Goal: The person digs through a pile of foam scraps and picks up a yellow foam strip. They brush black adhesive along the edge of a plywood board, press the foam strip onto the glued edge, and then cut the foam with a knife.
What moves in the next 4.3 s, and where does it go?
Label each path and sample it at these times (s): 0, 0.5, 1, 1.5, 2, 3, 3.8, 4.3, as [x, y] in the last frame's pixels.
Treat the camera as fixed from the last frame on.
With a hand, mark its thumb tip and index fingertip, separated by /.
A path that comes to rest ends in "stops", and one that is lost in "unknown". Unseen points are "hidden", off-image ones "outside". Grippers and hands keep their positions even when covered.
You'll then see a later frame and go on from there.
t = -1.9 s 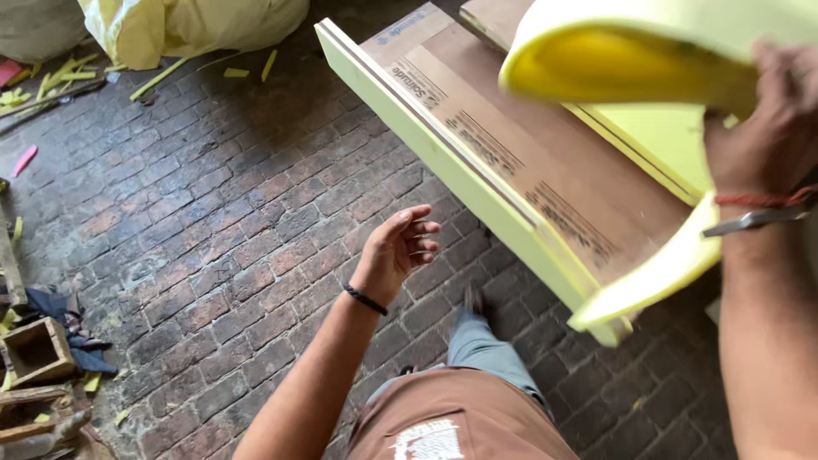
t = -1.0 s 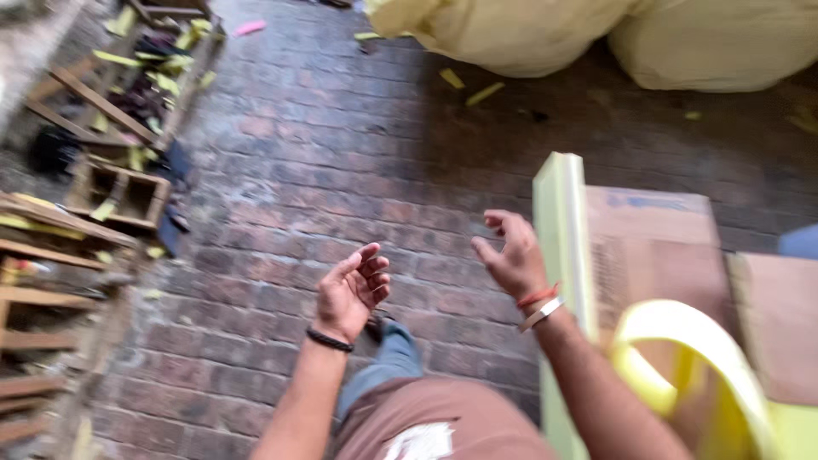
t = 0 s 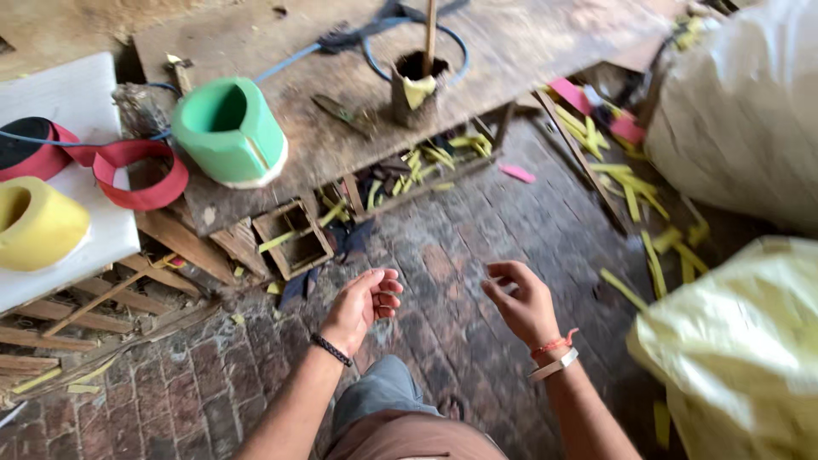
crusty can of black adhesive: [418, 89] [418, 89] [427, 117] [413, 131] [410, 313] outside outside outside
wooden glue brush stick: [429, 36] [429, 36] [443, 86] [415, 123] [359, 269] outside outside outside
left hand: [376, 275]/[392, 278] [421, 152]/[435, 168] [433, 152]/[448, 181] [407, 181]/[428, 190] [405, 338]/[426, 316] outside outside outside
right hand: [486, 284]/[491, 269] [447, 110]/[445, 98] [438, 111]/[441, 103] [412, 110]/[412, 107] [341, 243]/[325, 251] outside outside outside

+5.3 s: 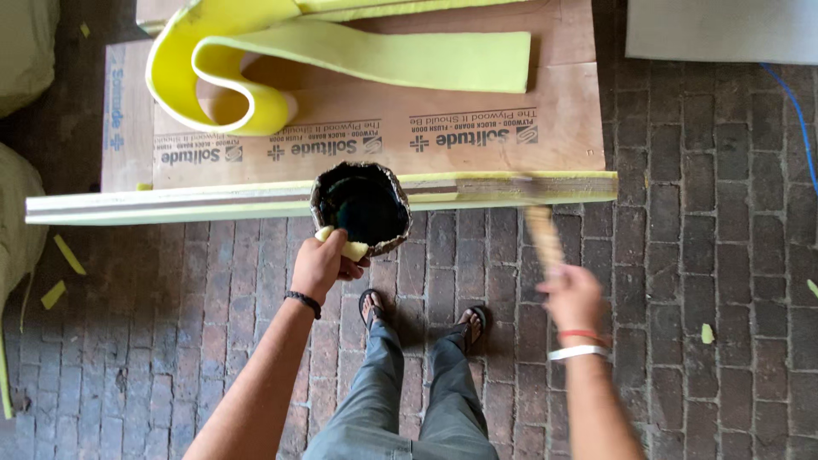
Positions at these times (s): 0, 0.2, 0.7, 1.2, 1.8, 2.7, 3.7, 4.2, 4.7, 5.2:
crusty can of black adhesive: [360, 211] [358, 208] [354, 207] [365, 196] [332, 190] [295, 171] [327, 187] [337, 249] [338, 244] [351, 252]
wooden glue brush stick: [544, 236] [504, 234] [604, 230] [594, 224] [603, 234] [559, 244] [490, 244] [486, 250] [533, 254] [615, 245]
left hand: [340, 231]/[355, 249] [338, 233]/[354, 247] [338, 228]/[353, 243] [345, 221]/[360, 237] [308, 208]/[319, 226] [265, 181]/[273, 203] [298, 207]/[309, 218] [312, 268]/[326, 281] [314, 270]/[332, 288] [326, 276]/[343, 292]
right hand: [546, 265]/[543, 268] [543, 265]/[542, 263] [594, 254]/[595, 255] [621, 256]/[625, 256] [616, 262]/[613, 263] [557, 275]/[555, 275] [518, 285]/[524, 286] [494, 293]/[502, 291] [507, 297]/[513, 296] [604, 291]/[616, 290]

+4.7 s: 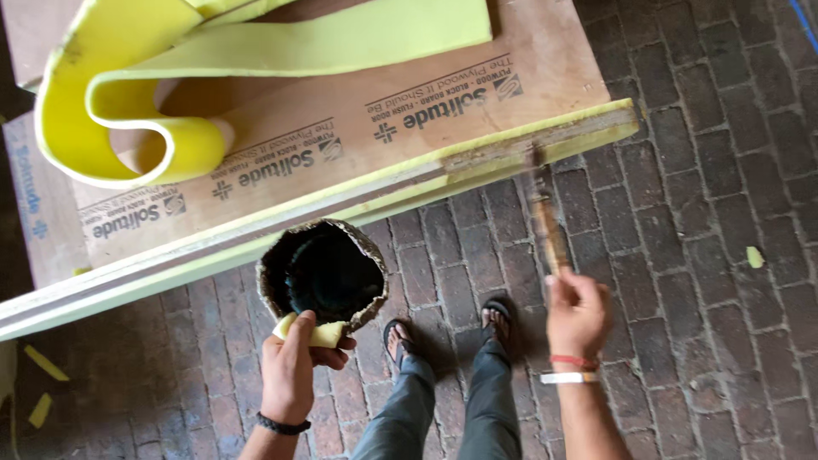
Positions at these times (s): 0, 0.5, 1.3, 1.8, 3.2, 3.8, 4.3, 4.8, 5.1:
crusty can of black adhesive: [323, 276] [341, 279] [347, 281] [296, 286] [283, 243] [273, 228] [225, 246] [177, 249] [190, 255]
wooden glue brush stick: [548, 224] [632, 188] [563, 206] [479, 204] [391, 218] [406, 242] [390, 271] [430, 249] [411, 251]
left hand: [303, 314]/[330, 327] [320, 316]/[345, 328] [331, 318]/[355, 324] [294, 327]/[323, 330] [286, 263]/[303, 295] [277, 239]/[297, 268] [196, 264]/[220, 290] [145, 271]/[172, 291] [157, 278]/[185, 293]
right hand: [533, 281]/[540, 278] [635, 243]/[649, 238] [598, 250]/[609, 245] [523, 239]/[528, 231] [434, 234]/[438, 221] [458, 267]/[452, 248] [422, 316]/[425, 308] [423, 298]/[430, 291] [423, 296]/[427, 288]

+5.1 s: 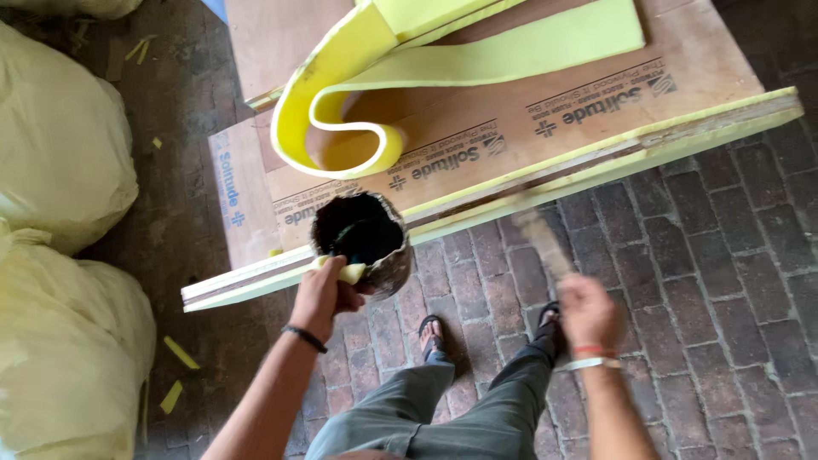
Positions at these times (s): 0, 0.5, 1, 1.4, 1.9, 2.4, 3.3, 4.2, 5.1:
crusty can of black adhesive: [362, 240] [353, 258] [356, 256] [363, 251] [360, 256] [359, 250] [315, 279] stops
wooden glue brush stick: [546, 243] [639, 213] [579, 230] [533, 230] [464, 238] [527, 224] [404, 264] [518, 229] [427, 257]
left hand: [337, 258]/[355, 273] [330, 274]/[350, 290] [340, 274]/[361, 293] [346, 269]/[365, 286] [347, 274]/[369, 291] [346, 270]/[365, 291] [304, 301]/[332, 317] [300, 302]/[325, 319] [309, 302]/[326, 324]
right hand: [560, 284]/[562, 277] [639, 271]/[645, 267] [618, 257]/[619, 250] [569, 250]/[571, 248] [507, 253]/[513, 256] [588, 243]/[591, 250] [432, 280]/[438, 271] [541, 257]/[543, 253] [478, 278]/[472, 268]

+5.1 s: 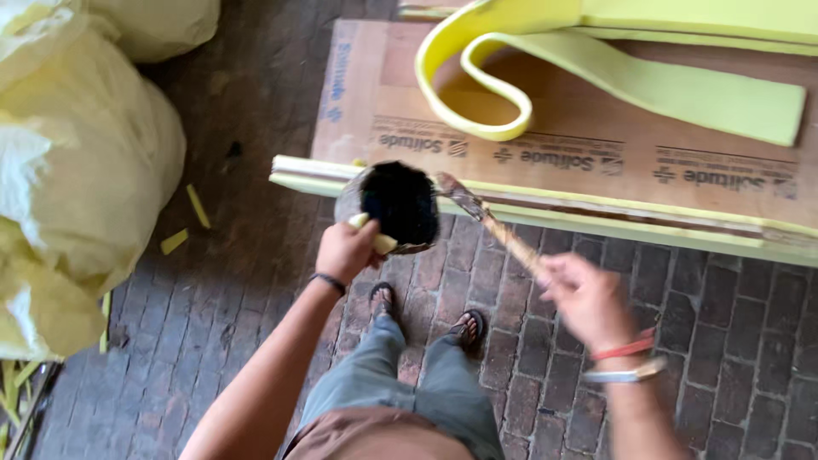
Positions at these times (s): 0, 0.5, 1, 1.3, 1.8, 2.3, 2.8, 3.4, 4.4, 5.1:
crusty can of black adhesive: [390, 207] [383, 205] [338, 183] [304, 178] [262, 183] [237, 177] [272, 183] [323, 188] [347, 194] [294, 205]
wooden glue brush stick: [505, 235] [453, 216] [417, 231] [408, 247] [351, 232] [350, 224] [441, 252] [500, 251] [481, 263] [501, 236]
left hand: [375, 221]/[379, 248] [371, 218]/[373, 249] [326, 197]/[330, 227] [288, 195]/[298, 219] [239, 199]/[252, 223] [215, 194]/[229, 216] [250, 195]/[262, 221] [297, 200]/[304, 227] [322, 201]/[331, 225] [274, 221]/[291, 245]
right hand: [544, 275]/[541, 263] [491, 242]/[495, 236] [445, 280]/[451, 271] [415, 288]/[421, 282] [375, 272]/[379, 276] [346, 261]/[351, 256] [440, 287]/[444, 285] [478, 290]/[480, 289] [503, 308]/[508, 310] [503, 271]/[507, 263]

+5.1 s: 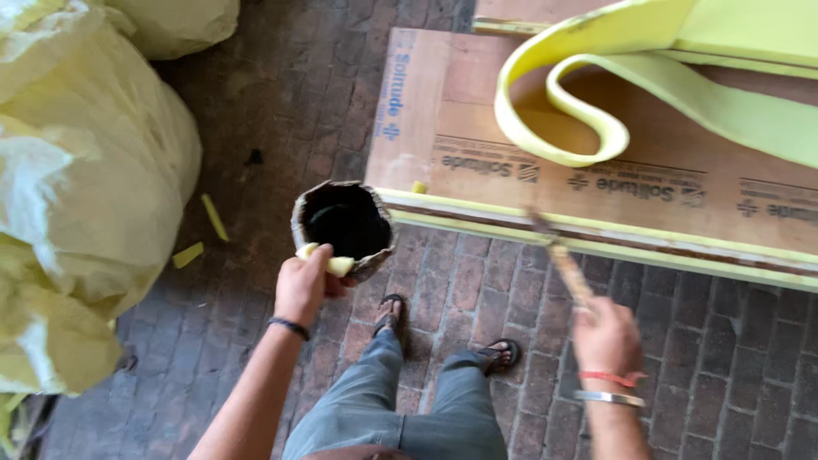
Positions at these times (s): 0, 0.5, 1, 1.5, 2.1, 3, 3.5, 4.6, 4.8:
crusty can of black adhesive: [344, 229] [355, 210] [373, 210] [380, 223] [377, 212] [315, 220] [302, 227] [302, 203] [312, 203]
wooden glue brush stick: [566, 266] [531, 269] [490, 263] [465, 235] [488, 278] [445, 239] [462, 236] [463, 264] [432, 256]
left hand: [324, 246]/[340, 271] [335, 223]/[343, 257] [364, 224]/[360, 257] [375, 235]/[376, 269] [367, 225]/[372, 253] [298, 235]/[308, 269] [287, 243]/[297, 275] [281, 221]/[290, 249] [289, 218]/[298, 244]
right hand: [569, 302]/[573, 295] [542, 305]/[541, 301] [527, 315]/[529, 299] [503, 268]/[504, 266] [519, 327]/[514, 318] [456, 261]/[458, 258] [463, 267]/[467, 262] [477, 299]/[474, 294] [441, 292]/[439, 279]

